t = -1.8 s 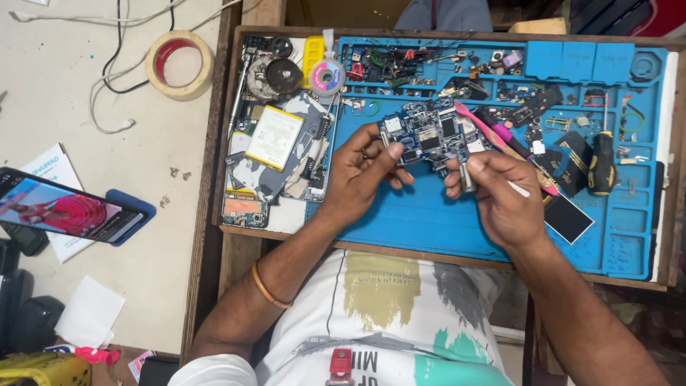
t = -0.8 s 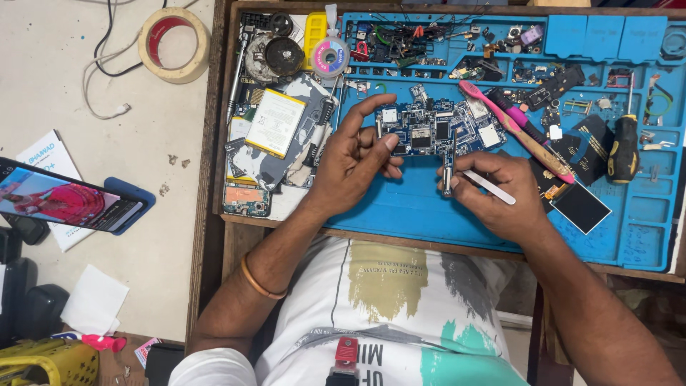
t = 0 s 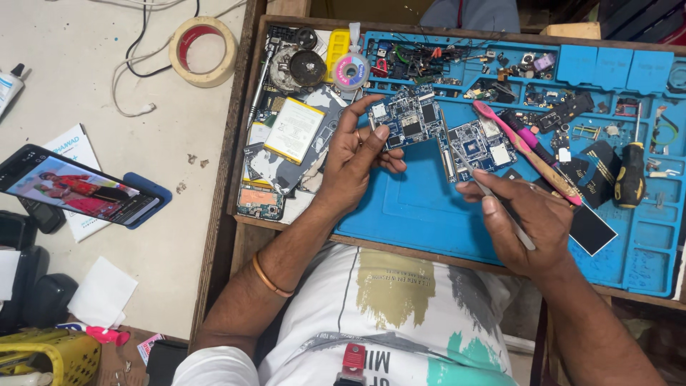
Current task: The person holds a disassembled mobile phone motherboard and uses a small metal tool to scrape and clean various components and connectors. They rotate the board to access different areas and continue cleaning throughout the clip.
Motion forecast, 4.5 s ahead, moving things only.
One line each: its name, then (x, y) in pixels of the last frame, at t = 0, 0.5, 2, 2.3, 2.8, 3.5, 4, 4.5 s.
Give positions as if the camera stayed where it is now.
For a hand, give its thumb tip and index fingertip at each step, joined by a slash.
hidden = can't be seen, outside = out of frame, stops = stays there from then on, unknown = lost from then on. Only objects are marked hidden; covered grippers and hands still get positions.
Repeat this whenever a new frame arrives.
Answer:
blue L-shaped phone motherboard: (412, 120) (408, 118) (422, 140) (423, 140) (423, 140) (431, 152) (434, 152) (429, 149)
metal tweezers: (502, 211) (498, 213) (515, 179) (515, 180) (508, 176) (523, 190) (495, 176) (519, 184)
left hand: (382, 129)/(381, 99) (379, 128)/(375, 96) (403, 149)/(394, 115) (403, 148)/(394, 114) (404, 150)/(393, 116) (409, 165)/(404, 134) (412, 165)/(407, 134) (408, 159)/(403, 128)
right hand: (488, 196)/(481, 170) (484, 195)/(474, 176) (493, 176)/(489, 172) (493, 172)/(489, 170) (491, 170)/(485, 175) (499, 177)/(498, 185) (482, 168)/(481, 175) (495, 174)/(494, 185)

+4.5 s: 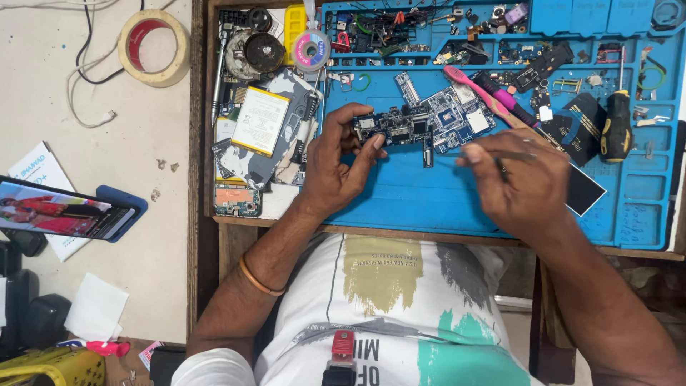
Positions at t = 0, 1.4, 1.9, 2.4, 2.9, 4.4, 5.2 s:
blue L-shaped phone motherboard: (399, 127) (400, 125) (379, 117) (386, 120) (390, 122) (406, 125) (395, 110)
metal tweezers: (493, 155) (464, 144) (469, 165) (457, 176) (462, 182) (461, 187) (469, 167)
left hand: (378, 140)/(368, 108) (379, 136)/(369, 106) (358, 129)/(351, 100) (361, 129)/(360, 99) (369, 130)/(371, 101) (382, 137)/(381, 93) (357, 122)/(355, 80)
right hand: (467, 147)/(468, 158) (453, 146)/(452, 160) (451, 166)/(437, 175) (446, 177)/(435, 184) (438, 182)/(429, 186) (439, 192)/(430, 191) (445, 163)/(437, 163)

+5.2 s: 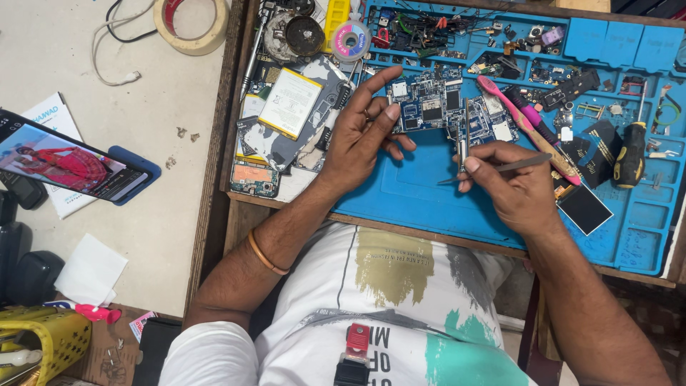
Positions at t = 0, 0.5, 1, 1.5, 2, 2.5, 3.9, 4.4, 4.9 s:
blue L-shaped phone motherboard: (431, 104) (428, 101) (429, 101) (431, 101) (430, 102) (423, 105) (418, 108) (418, 109) (423, 116)
metal tweezers: (495, 169) (496, 168) (497, 167) (500, 166) (500, 165) (495, 169) (491, 170) (491, 170) (511, 161)
left hand: (394, 109)/(396, 69) (381, 103)/(395, 68) (381, 106)/(393, 68) (381, 105)/(396, 70) (384, 108)/(396, 74) (377, 104)/(392, 79) (375, 107)/(384, 84) (375, 108)/(384, 85) (382, 112)/(387, 100)
right hand: (471, 163)/(463, 163) (469, 161)/(465, 162) (470, 160)/(465, 160) (476, 158)/(469, 159) (476, 158)/(468, 159) (470, 161)/(465, 159) (467, 164)/(462, 161) (467, 163)/(461, 162) (490, 148)/(481, 152)

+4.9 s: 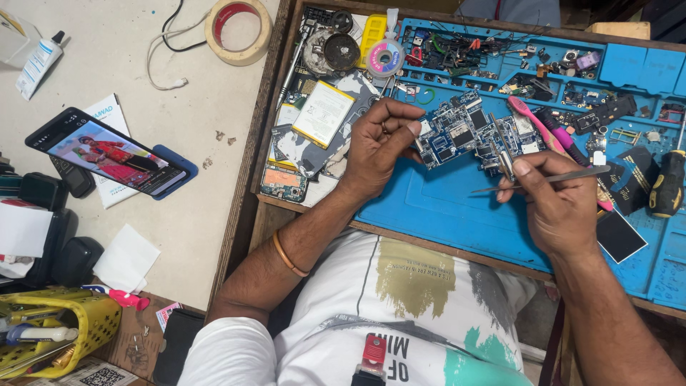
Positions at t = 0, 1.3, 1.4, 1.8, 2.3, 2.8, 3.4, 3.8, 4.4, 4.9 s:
blue L-shaped phone motherboard: (454, 131) (448, 142) (449, 142) (449, 141) (450, 143) (449, 144) (447, 147) (450, 145) (465, 128) (463, 126)
metal tweezers: (541, 180) (530, 190) (529, 190) (529, 188) (529, 189) (528, 190) (519, 196) (520, 196) (531, 188) (525, 191)
left hand: (415, 125)/(420, 114) (417, 125)/(411, 126) (418, 124)/(411, 124) (417, 124)/(411, 124) (417, 126)/(411, 126) (416, 125)/(411, 125) (415, 123)/(414, 126) (413, 118)/(420, 121) (416, 120)/(436, 95) (417, 118)/(436, 93)
right hand: (520, 166)/(511, 169) (507, 181)/(499, 187) (505, 180)/(498, 185) (507, 179)/(498, 184) (508, 180)/(498, 184) (505, 182)/(495, 188) (496, 191)/(489, 199) (498, 189)/(491, 197) (509, 179)/(499, 185) (499, 184)/(494, 188)

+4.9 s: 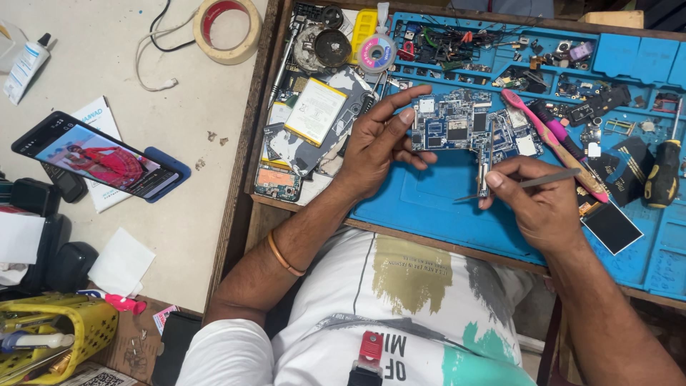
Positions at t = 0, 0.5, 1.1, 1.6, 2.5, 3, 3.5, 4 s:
metal tweezers: (518, 186) (520, 184) (518, 185) (517, 186) (527, 178) (527, 197) (536, 189) (532, 191)
right hand: (492, 179)/(487, 183) (496, 175)/(489, 180) (493, 178)/(487, 185) (493, 177)/(487, 184) (497, 161)/(505, 147) (500, 159)/(502, 154) (511, 161)/(495, 158) (488, 176)/(498, 179)

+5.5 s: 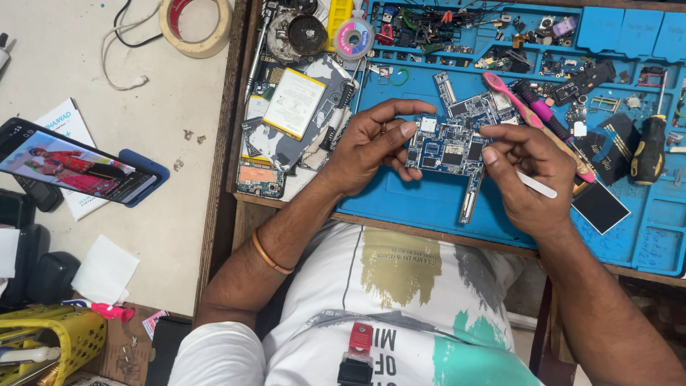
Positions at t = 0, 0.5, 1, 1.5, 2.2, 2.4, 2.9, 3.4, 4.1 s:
blue L-shaped phone motherboard: (451, 148) (452, 147) (452, 146) (452, 147) (436, 113) (435, 114) (434, 113) (437, 114) (434, 119)
metal tweezers: (521, 177) (530, 175) (519, 177) (520, 175) (500, 170) (498, 170) (498, 174) (500, 177) (492, 183)
left hand: (409, 127)/(431, 110) (410, 127)/(430, 110) (409, 127)/(429, 109) (409, 128)/(429, 111) (389, 106)/(404, 83) (387, 107)/(404, 84) (388, 109)/(401, 85) (391, 111)/(403, 88) (388, 110)/(405, 89)
right hand: (488, 155)/(489, 134) (497, 148)/(500, 129) (488, 155)/(490, 129) (486, 157)/(488, 137) (485, 156)/(476, 141) (481, 159)/(473, 145) (469, 169)/(476, 143) (473, 163)/(475, 147) (459, 187)/(469, 172)

